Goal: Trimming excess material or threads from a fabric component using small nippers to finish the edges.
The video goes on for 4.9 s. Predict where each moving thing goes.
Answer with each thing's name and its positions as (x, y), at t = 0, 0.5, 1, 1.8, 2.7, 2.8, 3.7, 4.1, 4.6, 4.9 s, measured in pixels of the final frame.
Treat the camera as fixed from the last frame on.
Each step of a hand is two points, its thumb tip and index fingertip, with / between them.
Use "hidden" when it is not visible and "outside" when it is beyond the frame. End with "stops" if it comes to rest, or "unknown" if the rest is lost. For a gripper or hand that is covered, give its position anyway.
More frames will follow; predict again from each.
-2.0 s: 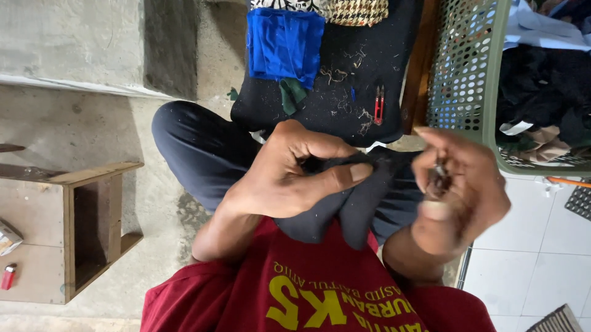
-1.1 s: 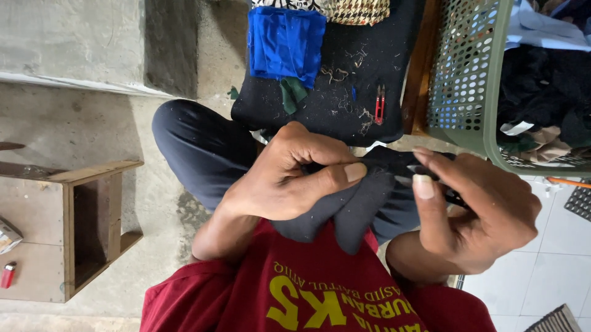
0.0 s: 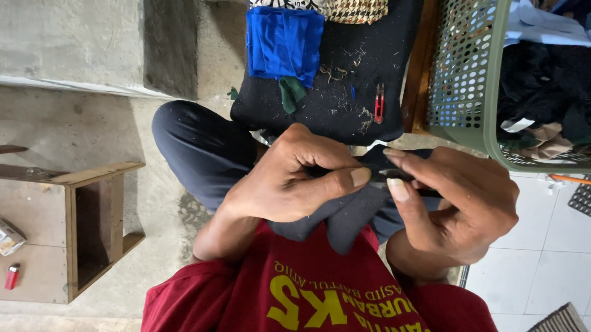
dark gray fabric piece: (340, 204) (341, 201) (343, 199) (343, 202) (348, 204) (344, 202) (341, 207) (336, 210) (326, 173) (321, 171)
black metal thread nippers: (410, 182) (437, 203) (424, 190) (437, 169) (434, 192) (445, 198) (444, 184) (419, 189) (427, 180) (478, 157)
left hand: (368, 173)/(325, 191) (369, 168)/(373, 187) (364, 170)/(337, 190) (370, 161)/(336, 183) (372, 166)/(349, 187) (370, 161)/(334, 185) (365, 182)/(365, 160) (367, 185)/(365, 168) (368, 189)/(368, 174) (371, 192)/(374, 177)
right hand: (397, 181)/(400, 155) (375, 185)/(401, 167) (383, 167)/(388, 160) (405, 144)/(403, 150) (392, 164)/(398, 158) (402, 162)/(409, 159) (395, 167)/(410, 175) (377, 180)/(388, 166) (394, 161)/(394, 165) (447, 138)/(433, 157)

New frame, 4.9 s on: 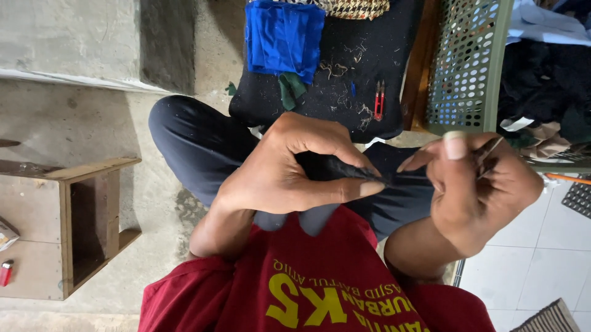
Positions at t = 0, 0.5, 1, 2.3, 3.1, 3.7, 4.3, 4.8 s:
dark gray fabric piece: (325, 170) (340, 187) (326, 182) (323, 165) stops
black metal thread nippers: (484, 157) (451, 176) (431, 173) hidden hidden (419, 203) (416, 200) (422, 205)
left hand: (376, 191)/(379, 177) (340, 172)/(339, 158) (360, 155)/(322, 146) (373, 186)/(318, 163) (372, 186)/(317, 163) (374, 188)/(320, 165) (375, 188)/(332, 168) (376, 184)/(338, 172)
right hand: (453, 137)/(437, 156) (406, 163)/(421, 157) (396, 156)/(401, 162) (391, 188)/(386, 172) (389, 191)/(395, 174) (389, 185)/(392, 175) (388, 193)/(398, 166) (392, 181)/(396, 169)

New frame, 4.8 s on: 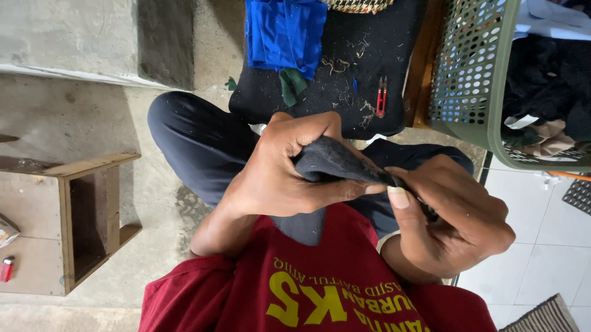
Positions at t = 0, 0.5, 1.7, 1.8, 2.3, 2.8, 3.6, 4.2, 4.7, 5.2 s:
dark gray fabric piece: (325, 168) (325, 166) (334, 180) (334, 180) (333, 174) (330, 158) (332, 163) (327, 157) (319, 138) (306, 123)
black metal thread nippers: (425, 208) (415, 198) (436, 202) (444, 207) (458, 198) (476, 163) (453, 185) (478, 170) (437, 162) (417, 159)
left hand: (378, 187)/(339, 175) (359, 159)/(315, 168) (372, 188)/(354, 178) (370, 189)/(361, 178) (373, 191)/(343, 175) (379, 175)/(341, 159) (376, 183)/(335, 163) (363, 165)/(332, 154) (351, 144)/(323, 138) (343, 132)/(311, 119)
right hand: (394, 183)/(399, 171) (376, 180)/(390, 171) (368, 216)/(436, 159) (373, 202)/(417, 164) (412, 163)/(422, 175) (416, 151)/(431, 120) (408, 148)/(422, 167) (433, 143)/(438, 127) (391, 128)/(400, 135) (350, 144)/(375, 115)

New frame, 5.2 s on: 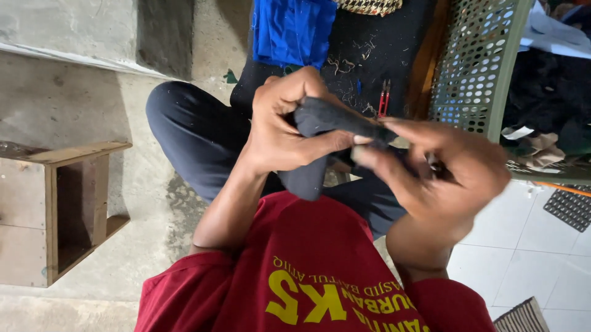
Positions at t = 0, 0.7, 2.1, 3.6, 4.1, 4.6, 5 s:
dark gray fabric piece: (325, 124) (305, 160) (310, 150) (310, 140) (310, 137) (312, 145) (313, 145)
black metal thread nippers: (434, 166) (418, 125) (409, 151) (402, 157) (422, 158) (436, 140) (489, 119)
left hand: (362, 135)/(330, 121) (314, 109)/(308, 130) (349, 156)/(306, 151) (347, 146)/(306, 137) (349, 148)/(305, 133) (348, 156)/(298, 137) (352, 155)/(309, 137)
right hand: (365, 147)/(394, 120) (382, 121)/(376, 130) (359, 136)/(362, 134) (359, 127)/(367, 130) (361, 146)/(386, 118) (403, 109)/(389, 114) (434, 97)/(460, 62)

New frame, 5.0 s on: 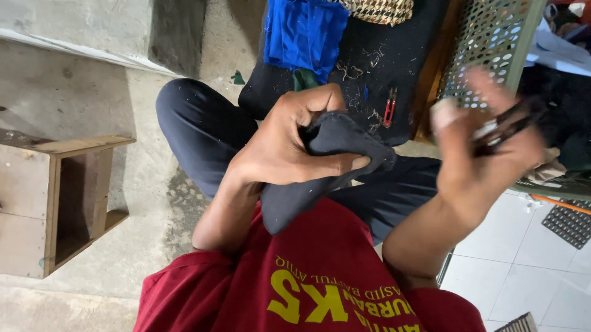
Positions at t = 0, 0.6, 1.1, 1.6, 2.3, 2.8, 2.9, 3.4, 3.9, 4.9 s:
dark gray fabric piece: (329, 146) (340, 144) (338, 143) (340, 142) (339, 143) (338, 143) (322, 183) (320, 189) (327, 184) (325, 186)
black metal thread nippers: (499, 129) (423, 148) (467, 141) (406, 151) (437, 162) (417, 159) (425, 155) (457, 192) (460, 191) (446, 175)
left hand: (366, 157)/(326, 137) (377, 160)/(331, 133) (370, 161)/(330, 134) (373, 161)/(338, 135) (370, 162)/(346, 139) (371, 158)/(364, 133) (375, 154)/(367, 149) (378, 149)/(384, 146) (361, 138)/(302, 154) (362, 146)/(307, 166)
right hand: (446, 105)/(472, 73) (396, 119)/(398, 143) (407, 124)/(422, 102) (385, 122)/(388, 148) (415, 129)/(419, 143) (386, 133)/(387, 135) (396, 129)/(394, 138) (393, 160)/(414, 147) (392, 143)/(413, 142) (397, 150)/(406, 153)

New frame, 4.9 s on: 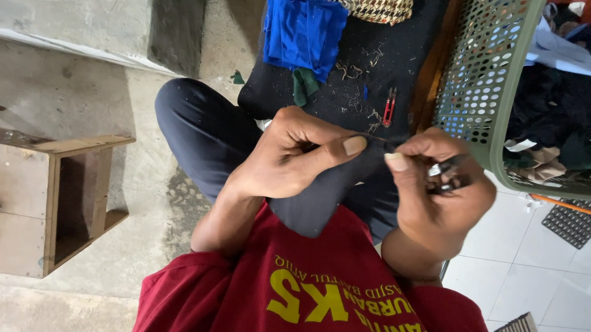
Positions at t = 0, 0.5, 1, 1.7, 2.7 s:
black metal thread nippers: (445, 174) (440, 188) (440, 187) (449, 164) (445, 169)
left hand: (360, 146)/(306, 166) (362, 137)/(308, 163) (363, 147)/(311, 168) (368, 148)/(328, 170) (375, 135)/(328, 162)
right hand: (395, 149)/(405, 152) (382, 151)/(401, 141) (383, 156)/(385, 149) (393, 147)/(405, 149) (398, 137)/(406, 144)

